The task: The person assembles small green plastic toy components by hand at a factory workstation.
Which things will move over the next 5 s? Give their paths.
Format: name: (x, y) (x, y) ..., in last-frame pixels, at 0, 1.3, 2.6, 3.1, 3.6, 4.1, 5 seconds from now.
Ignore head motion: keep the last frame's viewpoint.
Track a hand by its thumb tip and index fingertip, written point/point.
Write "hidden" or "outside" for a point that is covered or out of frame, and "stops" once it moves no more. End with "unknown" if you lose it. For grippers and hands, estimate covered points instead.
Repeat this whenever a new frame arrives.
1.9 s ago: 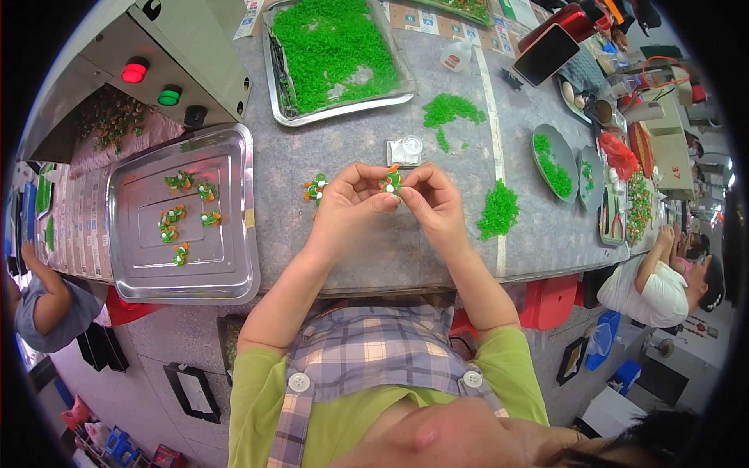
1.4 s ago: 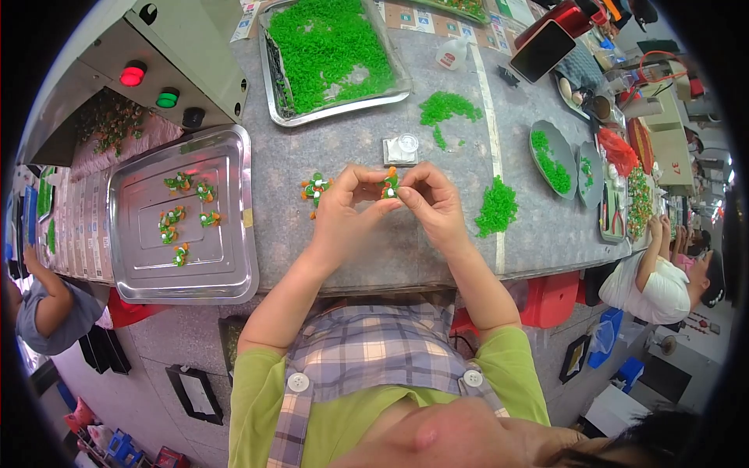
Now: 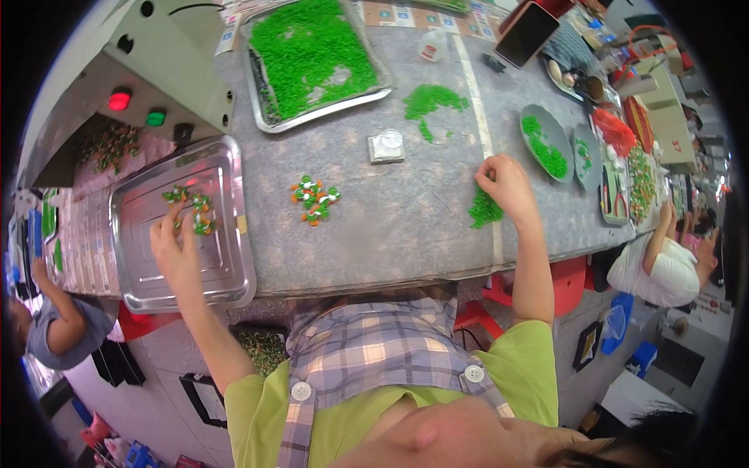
green toy dinosaur figure: (329, 197) hidden (378, 169) (372, 169) (381, 184) (382, 186) (386, 196)
tiny green plastic part: hidden (395, 186) (399, 137) (403, 153) (387, 175) hidden hidden
left hand: (190, 215)/(186, 206) (387, 195)/(383, 186) (362, 168)/(371, 161) (359, 167)/(364, 154) (382, 193)/(376, 160) (387, 202)/(386, 165) (396, 215)/(390, 171)
right hand: (481, 177)/(486, 175) (401, 189)/(402, 183) (405, 137)/(411, 135) (408, 154)/(411, 152) (396, 166)/(396, 167) (403, 184)/(405, 182) (395, 193)/(398, 193)

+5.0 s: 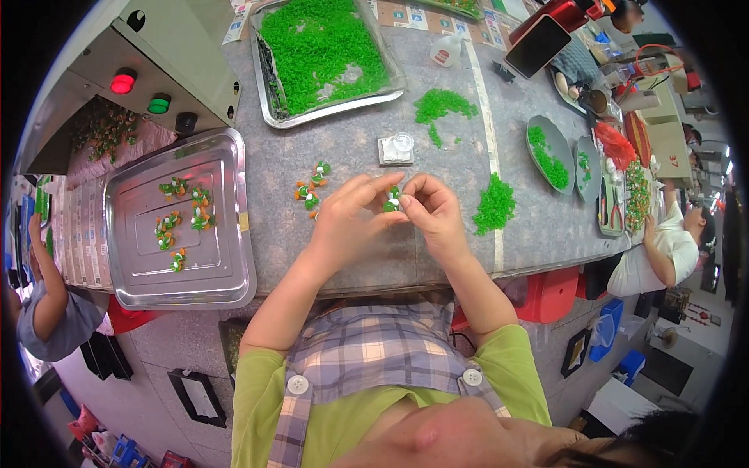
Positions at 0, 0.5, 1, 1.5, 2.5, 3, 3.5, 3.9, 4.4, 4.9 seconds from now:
left hand: (403, 219)/(400, 174) (399, 221)/(404, 179) (400, 221)/(407, 178) (383, 186)/(389, 182) (399, 195)/(401, 198) (391, 193)/(394, 198) (398, 205)/(397, 197) (393, 205)/(393, 194) (397, 207)/(398, 199) (397, 206)/(397, 199)
right hand: (404, 197)/(406, 197) (404, 204)/(411, 206) (415, 193)/(409, 191) (443, 140)/(438, 135) (422, 180)/(426, 177) (403, 201)/(405, 193) (413, 199)/(411, 197) (432, 188)/(431, 181) (418, 198)/(416, 188) (414, 199)/(414, 196)

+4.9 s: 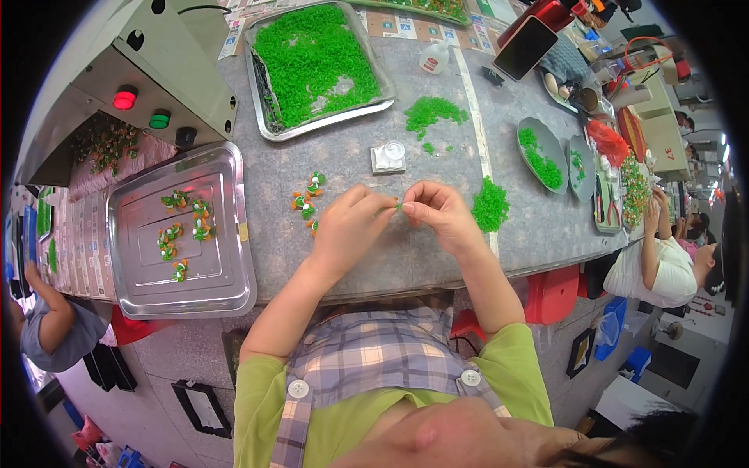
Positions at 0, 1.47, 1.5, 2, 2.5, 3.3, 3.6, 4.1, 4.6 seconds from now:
green toy dinosaur figure: hidden (374, 177) (375, 177) (380, 186) (379, 186) (379, 187) stops
tiny green plastic part: (399, 205) (406, 155) (409, 156) hidden hidden hidden hidden hidden hidden
left hand: (390, 213)/(389, 206) (367, 186)/(369, 167) (369, 187)/(370, 166) (378, 197)/(377, 173) (380, 199)/(377, 176) (381, 198)/(377, 177) (381, 198)/(376, 177) (383, 204)/(377, 178) (385, 205)/(380, 182)
right hand: (407, 206)/(407, 203) (412, 159)/(416, 159) (413, 160)/(417, 160) (397, 191)/(398, 189) unknown

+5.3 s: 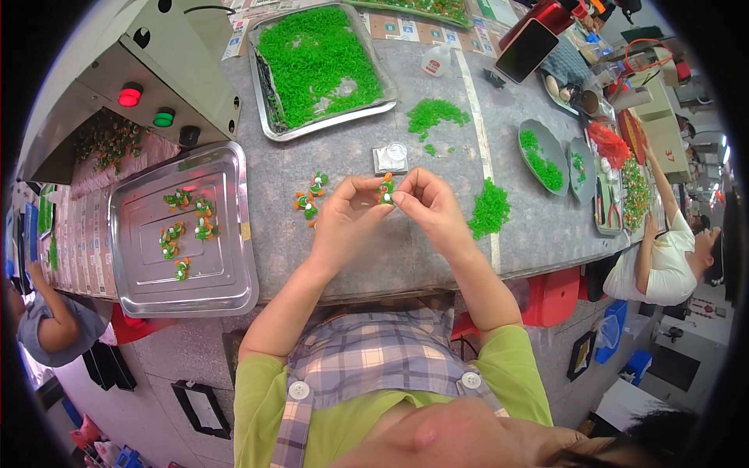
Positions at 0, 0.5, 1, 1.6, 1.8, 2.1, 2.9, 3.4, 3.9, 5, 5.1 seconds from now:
green toy dinosaur figure: (386, 190) (388, 190) (313, 195) hidden hidden hidden (185, 246) stops
green toy dinosaur figure: (318, 184) (318, 184) (318, 184) (318, 184) (318, 184) (322, 177) (349, 180) (368, 182) (363, 171) (384, 192) (385, 193)
left hand: (389, 207)/(384, 182) (392, 211)/(387, 183) (301, 201)/(303, 179) (219, 210)/(215, 195) (304, 186)/(300, 173) (327, 181)/(319, 169) (393, 206)/(392, 199) (372, 181)/(374, 167) (361, 177)/(356, 170) (390, 210)/(374, 194) (393, 213)/(375, 196)
right hand: (396, 195)/(402, 197) (400, 196)/(406, 198) (479, 169)/(476, 172) (480, 193)/(484, 192) (480, 191)/(485, 188) (455, 192)/(456, 187) (410, 199)/(409, 188) (413, 149)/(417, 148) (412, 152)/(419, 150) (395, 191)/(399, 193) (395, 192)/(399, 194)

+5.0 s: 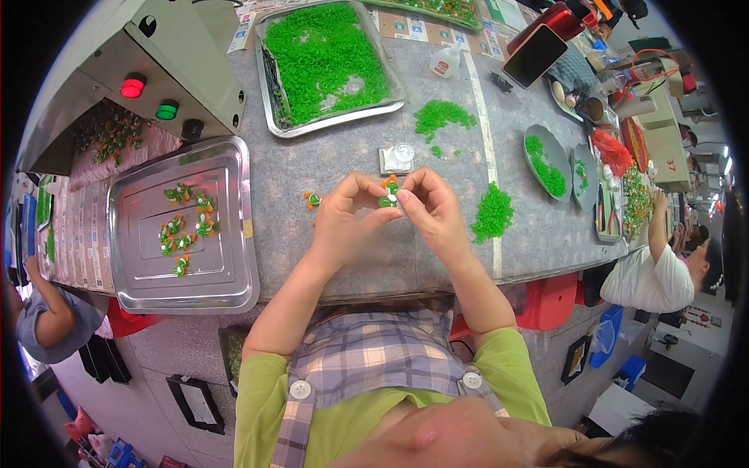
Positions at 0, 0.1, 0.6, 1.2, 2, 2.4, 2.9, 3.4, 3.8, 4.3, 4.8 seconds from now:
green toy dinosaur figure: (390, 193) (390, 195) (392, 201) (396, 203) (403, 214) (397, 197) (392, 187) (390, 185) (389, 182) (387, 180) (377, 169)
tiny green plastic part: hidden hidden hidden hidden hidden hidden hidden (395, 190) (399, 197) (415, 157) (414, 156)
left hand: (395, 211)/(379, 194) (398, 214)/(380, 196) (399, 221)/(381, 205) (401, 225)/(384, 207) (394, 207)/(395, 194) (390, 193)/(388, 181) (385, 192)/(383, 181) (390, 198)/(389, 187) (391, 203)/(392, 197) (379, 185)/(378, 169) (372, 179)/(369, 165)
right hand: (401, 193)/(405, 194) (401, 194)/(405, 195) (402, 198)/(409, 203) (408, 202)/(412, 205) (420, 203)/(416, 196) (446, 148)/(448, 146) (439, 145)/(442, 145) (404, 193)/(402, 187) (406, 198)/(408, 194) (421, 156)/(423, 159) (419, 156)/(423, 158)

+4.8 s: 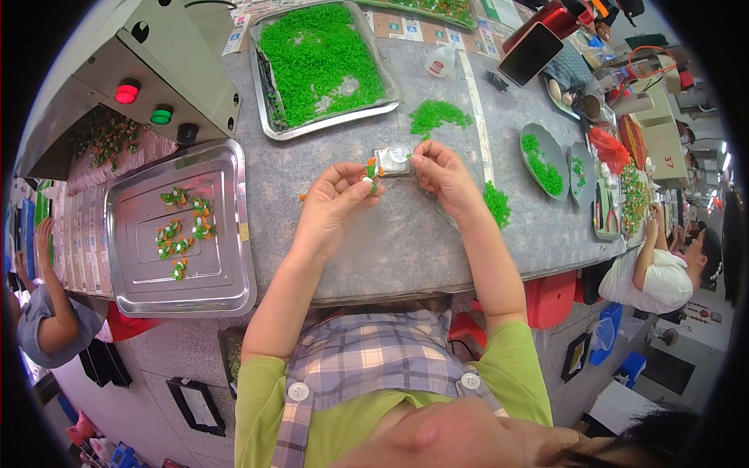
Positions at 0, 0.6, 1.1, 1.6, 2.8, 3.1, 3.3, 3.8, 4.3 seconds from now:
green toy dinosaur figure: (372, 171) (378, 174) (383, 183) (383, 186) (389, 187) (261, 190) (185, 216) (179, 230) (179, 230)
left hand: (367, 180)/(364, 167) (377, 187)/(374, 164) (385, 198)/(379, 173) (387, 204)/(380, 178) (389, 203)/(384, 181) (256, 198)/(257, 176) (181, 223)/(178, 207) (318, 220)/(314, 211) (349, 224)/(344, 214)
right hand: (414, 157)/(418, 158) (421, 166)/(424, 167) (398, 188)/(399, 184) (395, 192)/(398, 190) (397, 192)/(399, 192) (476, 174)/(477, 172) (495, 184)/(497, 181) (479, 197)/(484, 195) (436, 199)/(439, 198)

